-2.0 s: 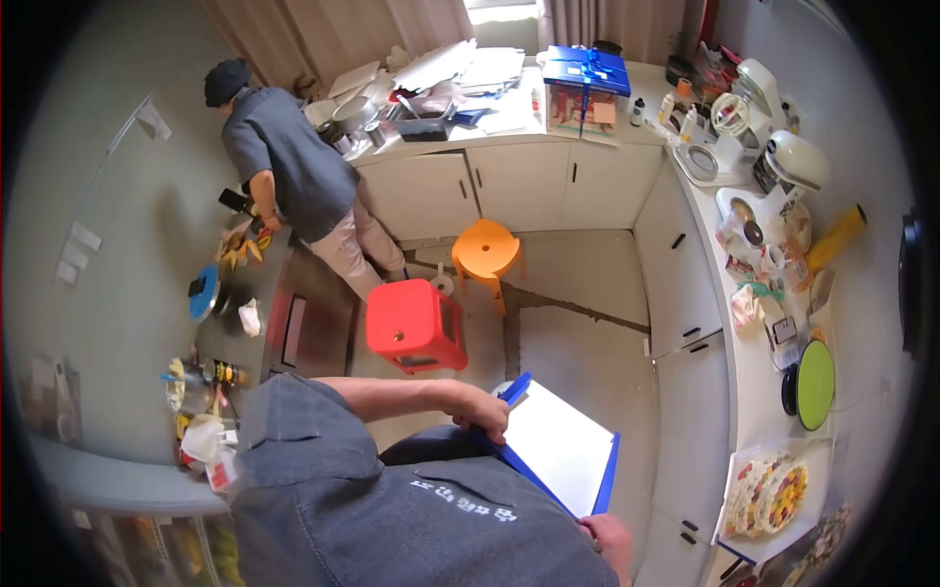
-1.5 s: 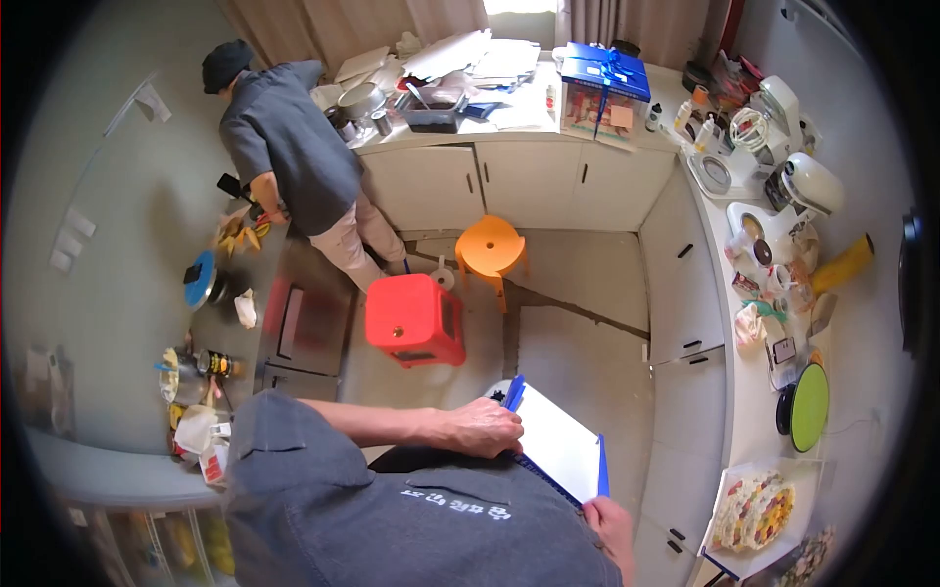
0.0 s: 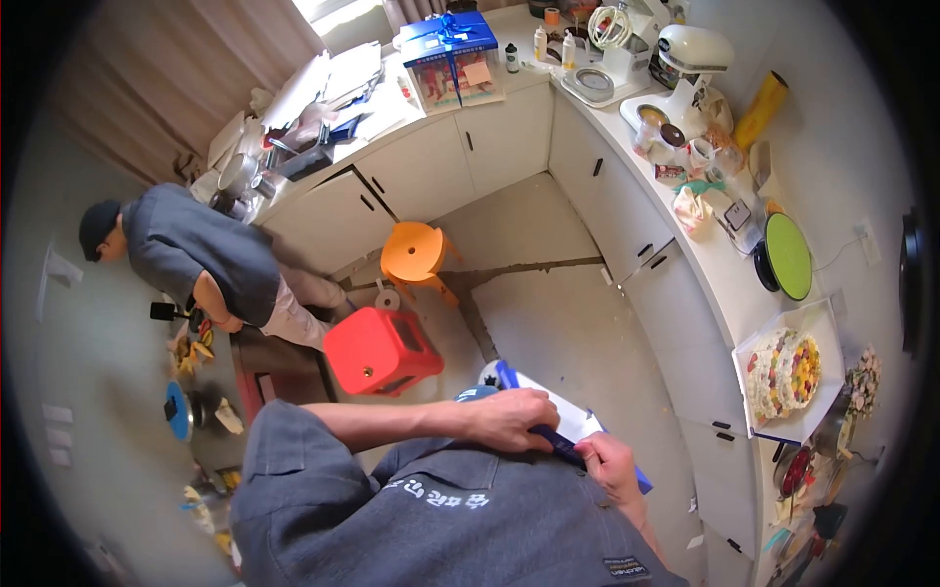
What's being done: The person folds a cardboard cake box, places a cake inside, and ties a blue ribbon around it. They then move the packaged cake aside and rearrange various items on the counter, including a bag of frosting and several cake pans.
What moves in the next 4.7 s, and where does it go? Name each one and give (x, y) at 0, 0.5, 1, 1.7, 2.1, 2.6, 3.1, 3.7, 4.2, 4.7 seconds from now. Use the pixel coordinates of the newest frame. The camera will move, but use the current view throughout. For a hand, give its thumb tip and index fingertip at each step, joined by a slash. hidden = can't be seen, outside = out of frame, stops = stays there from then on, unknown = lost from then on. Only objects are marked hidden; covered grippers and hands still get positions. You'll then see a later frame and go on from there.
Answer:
blue cardboard cake box lid: (566, 423) (527, 405) (540, 415) (545, 429) (560, 427) (534, 405) (525, 373) (563, 440) (570, 442) (544, 436)
left hand: (545, 450)/(542, 437) (555, 446)/(551, 435) (544, 458)/(546, 449) (528, 480)/(517, 469) (510, 455)/(496, 447) (542, 450)/(533, 436) (559, 428)/(556, 415) (491, 353)/(489, 362) (485, 357)/(494, 355) (474, 381)/(490, 379)
right hand: (575, 447)/(583, 448) (578, 439)/(581, 440) (556, 456)/(559, 446) (541, 484)/(535, 470) (561, 482)/(560, 469) (549, 442)/(554, 438) (568, 431)/(563, 429) (609, 524)/(609, 505) (609, 534)/(616, 521) (604, 517)/(599, 508)

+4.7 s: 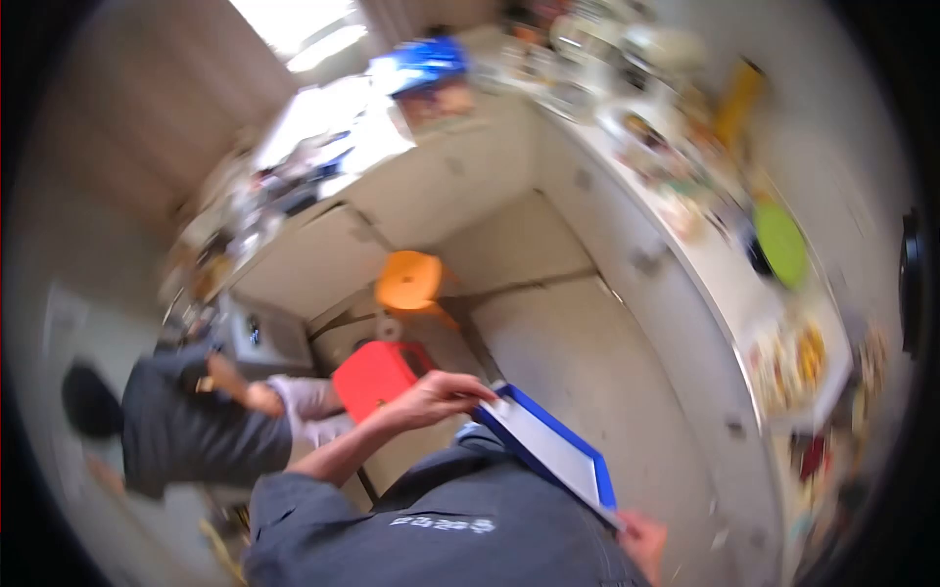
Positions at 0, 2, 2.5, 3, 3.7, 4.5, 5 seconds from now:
blue cardboard cake box lid: (551, 452) hidden (503, 453) (499, 451) (472, 452) (551, 463) (528, 444)

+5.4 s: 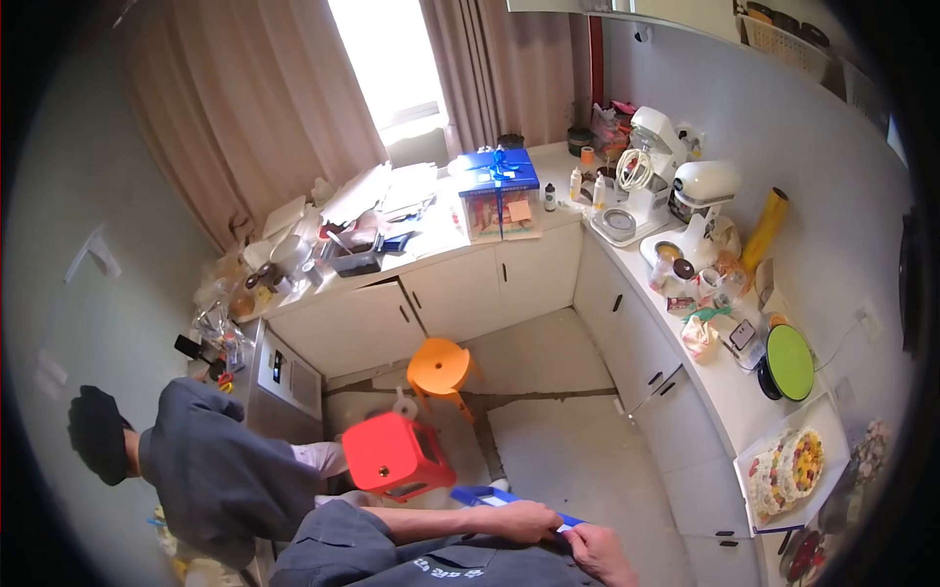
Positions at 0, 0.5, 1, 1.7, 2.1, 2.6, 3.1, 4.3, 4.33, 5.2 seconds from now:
blue cardboard cake box lid: (507, 502) (502, 493) (553, 505) (576, 493) (625, 427) (642, 409) (784, 535) (828, 411) (819, 410) (769, 370)
left hand: (547, 538)/(541, 531) (563, 545)/(558, 540) (551, 558)/(555, 552) (549, 551)/(550, 545) (553, 380)/(555, 392) (530, 343)/(540, 340) (728, 479)/(711, 474) (763, 377)/(762, 386) (757, 369)/(756, 379) (724, 369)/(726, 374)
right hand: (574, 535)/(572, 539) (568, 536)/(567, 536) (566, 571)/(563, 557) (561, 566)/(561, 552) (637, 503)/(653, 485) (660, 502)/(687, 488) (682, 559)/(706, 533) (827, 483)/(826, 478) (828, 481)/(826, 477) (824, 449)/(825, 446)

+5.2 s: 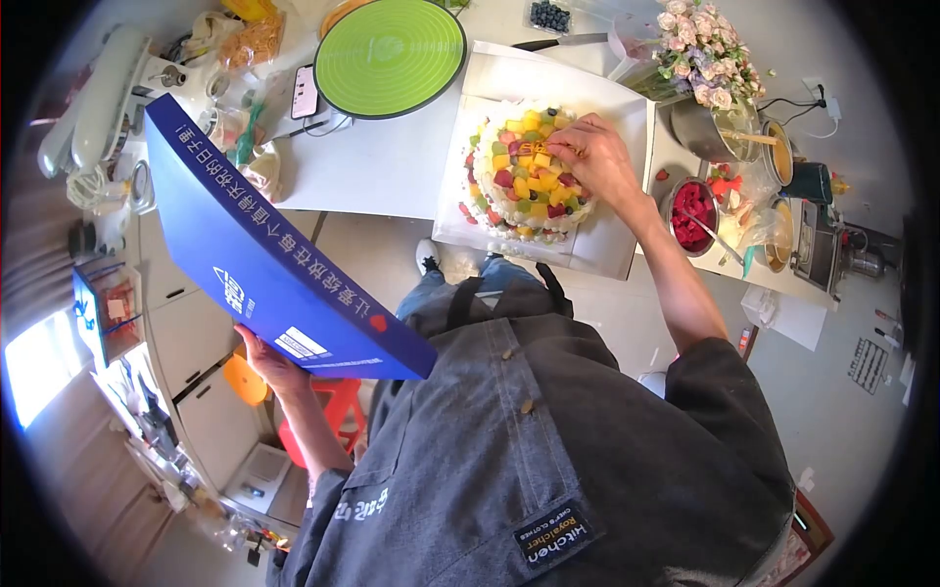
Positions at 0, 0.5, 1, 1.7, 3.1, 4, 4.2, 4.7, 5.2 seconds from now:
blue cardboard cake box lid: (264, 257) (317, 215) (652, 182) (647, 140) (331, 219) (256, 535) (256, 535) hidden hidden
left hand: (236, 328)/(254, 298) (244, 286)/(268, 258) (423, 137)/(445, 154) (463, 145)/(445, 133) (419, 173)/(413, 144) (393, 409)/(395, 401) (415, 428)/(417, 420) (431, 447)/(432, 441) (408, 482)/(407, 476)
right hand: (557, 150)/(557, 141) (561, 147)/(556, 133) (696, 179)/(675, 170) (646, 176)/(656, 162) (654, 172)/(669, 152) (311, 422)/(309, 434) (290, 560)/(287, 571) outside outside

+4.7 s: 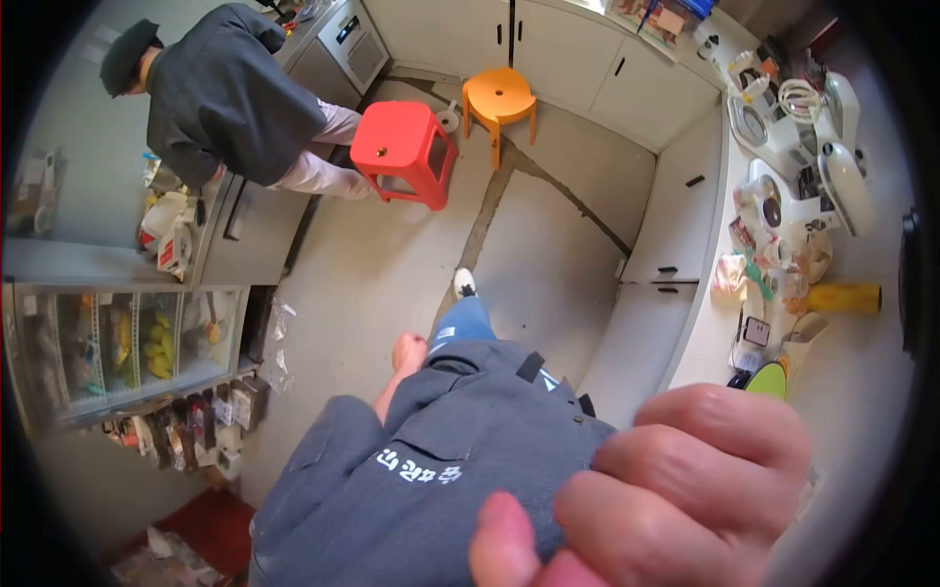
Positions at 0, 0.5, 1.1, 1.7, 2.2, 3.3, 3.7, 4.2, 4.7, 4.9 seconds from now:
blue ribbon: hidden hidden (412, 119) (412, 119) (412, 119) (426, 56) (431, 67) (346, 148) (299, 376) (358, 431)
left hand: (418, 341)/(422, 339) (357, 282)/(364, 282) (380, 214)/(386, 214) (386, 109)/(385, 108) (383, 116)/(384, 114) (412, 101)/(412, 102) (448, 90)/(449, 88) (337, 153)/(351, 162) (275, 480)/(276, 457) (423, 570)/(412, 551)
right hand: (544, 492)/(603, 503) (215, 78)/(217, 56) outside (448, 80)/(444, 81) (424, 132)/(421, 130) (432, 74)/(437, 80) (436, 70)/(447, 80) (345, 131)/(349, 136) (324, 291)/(319, 295) (269, 285)/(265, 301)

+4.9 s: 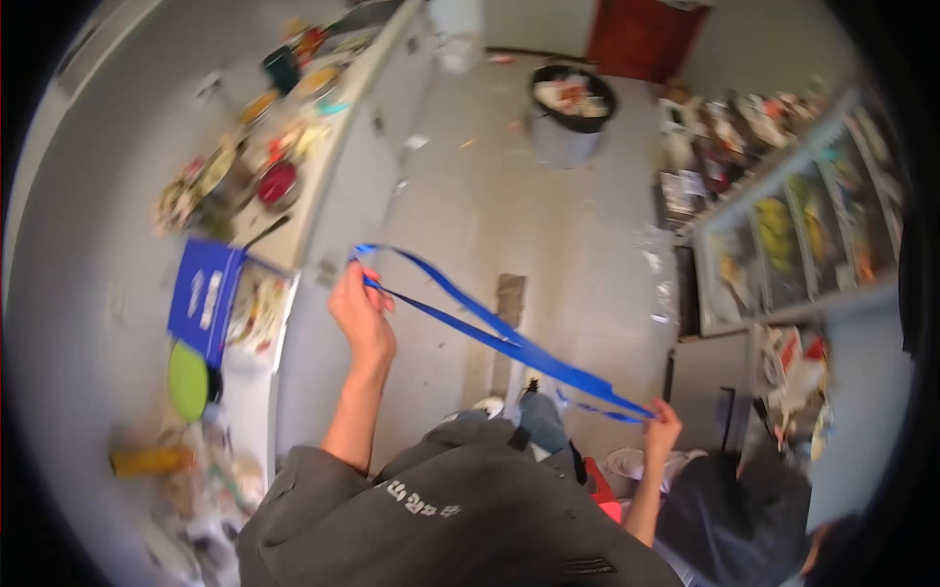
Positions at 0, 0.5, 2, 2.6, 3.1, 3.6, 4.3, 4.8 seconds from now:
blue ribbon: (502, 343) (451, 380) (275, 383) (239, 395) (232, 417) (237, 432) (222, 351) (196, 355)
left hand: (356, 265)/(379, 281) (244, 429)/(252, 422) (193, 445)/(197, 436) (206, 433)/(204, 423) (212, 442)/(213, 428) (207, 449)/(214, 427) (236, 434)/(251, 423) (175, 361)/(185, 354)
right hand: (648, 418)/(652, 398) (646, 269)/(641, 278) (358, 273)/(343, 266) (258, 368)/(255, 378) (275, 361)/(260, 366) (248, 424)/(255, 426) (214, 264)/(204, 256) (223, 332)/(215, 321)

